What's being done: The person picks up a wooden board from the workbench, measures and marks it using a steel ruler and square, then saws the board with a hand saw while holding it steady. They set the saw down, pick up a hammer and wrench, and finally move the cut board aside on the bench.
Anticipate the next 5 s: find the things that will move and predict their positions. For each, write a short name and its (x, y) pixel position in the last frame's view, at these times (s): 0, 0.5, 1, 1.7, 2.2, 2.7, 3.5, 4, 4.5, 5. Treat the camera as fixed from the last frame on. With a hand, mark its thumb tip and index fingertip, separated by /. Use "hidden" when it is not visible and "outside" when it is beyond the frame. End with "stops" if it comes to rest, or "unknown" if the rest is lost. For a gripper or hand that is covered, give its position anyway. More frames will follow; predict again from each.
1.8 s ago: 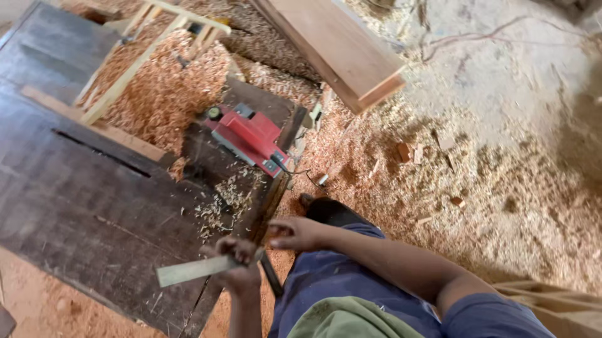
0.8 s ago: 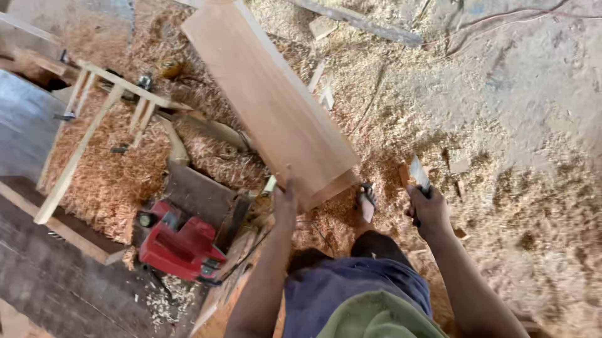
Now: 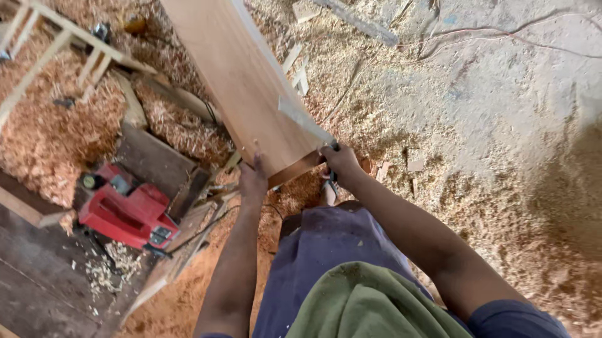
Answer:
steel try square: (311, 126) (466, 210) (459, 97) (498, 23) outside outside outside outside outside outside
pale wooden board with white edge: (243, 83) (257, 125) (258, 106) (234, 68) (234, 53) stops
left hand: (260, 152)/(250, 163) (273, 200)/(266, 194) (227, 120)/(204, 131) (206, 104)/(186, 126) (205, 107)/(192, 114) outside/(166, 5) (181, 8)/(176, 14) (182, 11)/(177, 16) outside/(146, 1) (154, 14)/(152, 18)
right hand: (320, 145)/(322, 149) (452, 227)/(453, 231) (452, 109)/(456, 116) (500, 34)/(505, 42) outside outside outside outside outside outside

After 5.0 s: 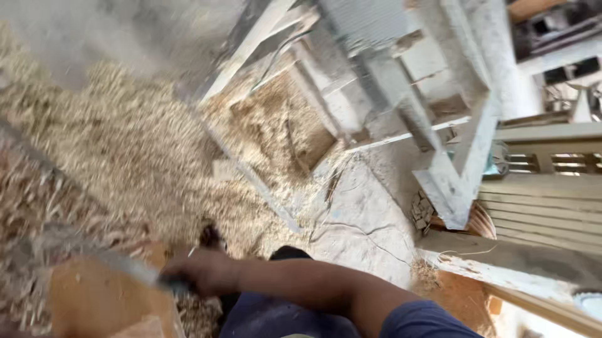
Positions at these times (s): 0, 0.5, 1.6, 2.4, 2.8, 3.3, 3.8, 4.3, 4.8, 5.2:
steel try square: (127, 268) (127, 189) (152, 251) (157, 252) (155, 253) (153, 251) (151, 249) (156, 247) (259, 210) (309, 219)
pale wooden board with white edge: (141, 330) (141, 330) (141, 330) (141, 330) (141, 330) (141, 330) (141, 330) (141, 330) (141, 330) outside
orange-brown wooden board: (108, 296) (108, 296) (108, 296) (108, 296) (108, 296) (108, 296) (108, 296) (108, 296) (130, 281) (180, 272)
left hand: (13, 303)/(4, 294) (4, 321)/outside (64, 278)/(56, 276) (70, 278)/(58, 268) (68, 277)/(59, 271) (68, 278)/(57, 271) (64, 274)/(53, 268) (67, 271)/(53, 265) (89, 267)/(47, 262) (144, 256)/(116, 249)
right hand: (186, 278)/(165, 268) (183, 216)/(158, 218) (203, 243)/(204, 249) (201, 244)/(199, 250) (201, 245)/(200, 250) (198, 243)/(197, 249) (191, 239)/(193, 246) (201, 238)/(202, 245) (282, 211)/(282, 217) (328, 228)/(325, 232)

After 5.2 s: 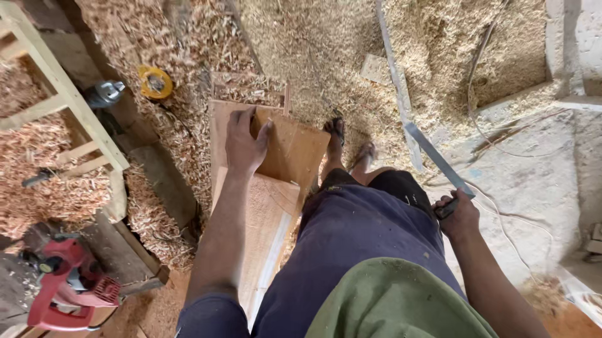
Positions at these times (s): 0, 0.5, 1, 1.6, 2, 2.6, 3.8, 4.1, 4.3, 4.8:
steel try square: (442, 164) (339, 102) (267, 114) (270, 116) (271, 116) (300, 109) (379, 151) (367, 190) (349, 207) (304, 243)
pale wooden board with white edge: (262, 239) (256, 232) (246, 224) (246, 224) (246, 224) (246, 224) (227, 253) (221, 254) (222, 246) (223, 253)
orange-brown wooden board: (290, 152) (285, 153) (261, 145) stops
left hand: (271, 125)/(255, 108) (257, 111)/(244, 97) (206, 110)/(215, 107) (214, 114)/(216, 111) (216, 116)/(221, 116) (209, 127)/(215, 124) (230, 247)/(200, 250) (228, 302)/(201, 308) (227, 300)/(202, 308) (222, 304)/(205, 302)
right hand: (459, 186)/(451, 188) (374, 120)/(370, 127) (317, 119)/(312, 127) (315, 120)/(313, 125) (314, 123)/(313, 126) (335, 126)/(336, 132) (407, 174)/(413, 180) (394, 210)/(400, 216) (378, 226)/(384, 231) (330, 256)/(334, 259)

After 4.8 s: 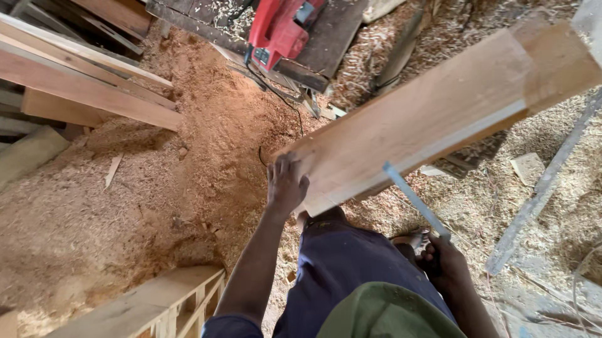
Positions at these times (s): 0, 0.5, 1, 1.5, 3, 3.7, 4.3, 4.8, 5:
steel try square: (420, 204) (342, 192) (335, 201) (335, 203) (344, 198) (395, 191) (242, 106) (214, 41) (202, 13)
pale wooden board with white edge: (406, 122) (398, 142) (413, 136) stops
left hand: (306, 176)/(297, 159) (310, 157)/(311, 148) (314, 158)/(316, 152) (311, 160)/(313, 155) (313, 156)/(315, 150) (315, 151)/(314, 146) (239, 139)/(250, 151) (175, 118)/(183, 125) (151, 117)/(158, 124)
right hand: (432, 235)/(434, 241) (358, 228)/(353, 232) (341, 238)/(338, 241) (344, 237)/(340, 243) (369, 232)/(356, 237) (411, 214)/(395, 215) (250, 161)/(258, 145) (223, 90)/(234, 89) outside

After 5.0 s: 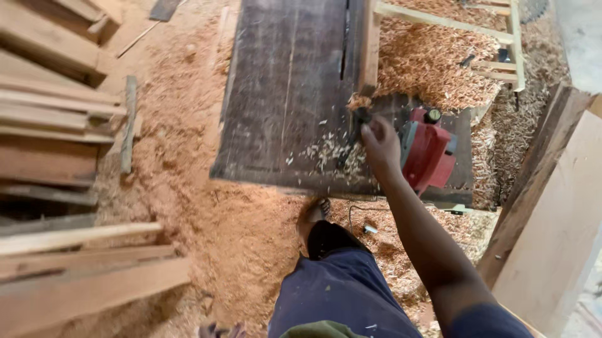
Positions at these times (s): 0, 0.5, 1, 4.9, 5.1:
steel try square: (274, 163) (214, 111) (282, 103) (252, 143) (269, 121)
left hand: (212, 297)/(221, 300) (225, 147)/(221, 154) (275, 117)/(259, 121) (241, 166)/(234, 165) (255, 136)/(245, 144)
right hand: (364, 129)/(375, 121) (365, 72)/(383, 63) (340, 157)/(359, 157) outside outside

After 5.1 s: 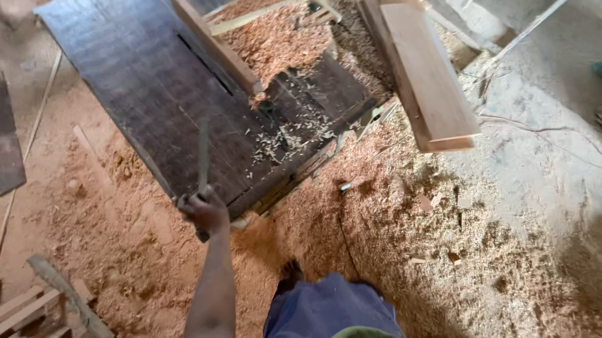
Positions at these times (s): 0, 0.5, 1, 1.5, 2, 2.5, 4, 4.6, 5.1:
steel try square: (203, 164) (190, 166) (176, 174) (223, 39) (230, 49) (232, 45) (248, 31) (246, 36) (242, 40)
claw hammer with wooden handle: hidden (269, 154) (201, 138) stops
black metal wrench: (273, 120) (273, 120) (275, 123) (302, 51) (288, 49) (290, 50) (307, 5) (269, 6) (272, 9)
left hand: (203, 182)/(200, 197) (205, 186)/(193, 195) (193, 186)/(186, 205) (230, 58)/(221, 71) (233, 63)/(225, 76) (234, 61)/(225, 74) (241, 54)/(235, 67) (241, 58)/(233, 68) (236, 55)/(233, 69)
right hand: (489, 302)/(505, 298) (302, 195)/(300, 172) (288, 139)/(282, 118) (304, 71)/(300, 76) (286, 64)/(279, 67) (287, 60)/(279, 64) (321, 9)/(326, 13) (277, 16)/(279, 12) (284, 16)/(287, 16)

